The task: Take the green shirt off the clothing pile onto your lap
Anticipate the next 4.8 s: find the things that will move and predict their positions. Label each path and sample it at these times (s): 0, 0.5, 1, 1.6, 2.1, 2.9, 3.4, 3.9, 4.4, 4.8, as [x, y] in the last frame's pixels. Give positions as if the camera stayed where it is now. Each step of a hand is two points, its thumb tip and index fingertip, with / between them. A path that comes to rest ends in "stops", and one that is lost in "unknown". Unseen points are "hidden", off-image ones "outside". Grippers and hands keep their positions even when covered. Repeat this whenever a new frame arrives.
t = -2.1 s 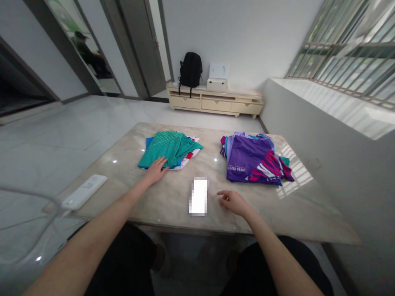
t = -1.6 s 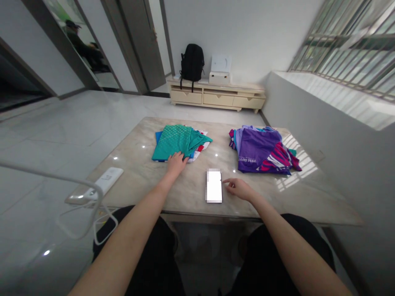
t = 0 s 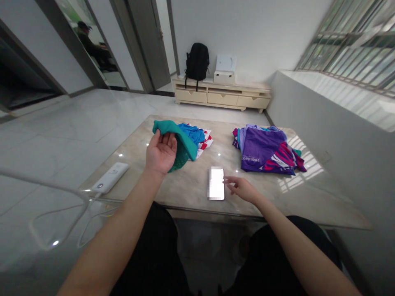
green shirt: [179, 142] [181, 145] [180, 145] [181, 147] [181, 150] stops
left hand: [158, 131]/[162, 130] [169, 134]/[167, 134] [170, 137]/[168, 137] [170, 138]/[170, 136] [164, 143]/[168, 137] stops
right hand: [229, 187]/[222, 180] [228, 191]/[220, 186] [231, 191]/[221, 177] [228, 192]/[220, 187] [226, 189]/[220, 187] [229, 191]/[224, 196] stops

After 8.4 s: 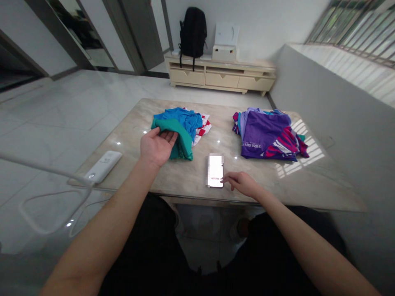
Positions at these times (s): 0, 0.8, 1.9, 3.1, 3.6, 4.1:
green shirt: [178, 136] [178, 134] hidden hidden hidden [199, 267]
right hand: [227, 179]/[221, 182] [227, 179]/[221, 182] [228, 180]/[221, 183] [228, 179]/[219, 170] [223, 180]/[217, 175] [215, 250]/[210, 249]

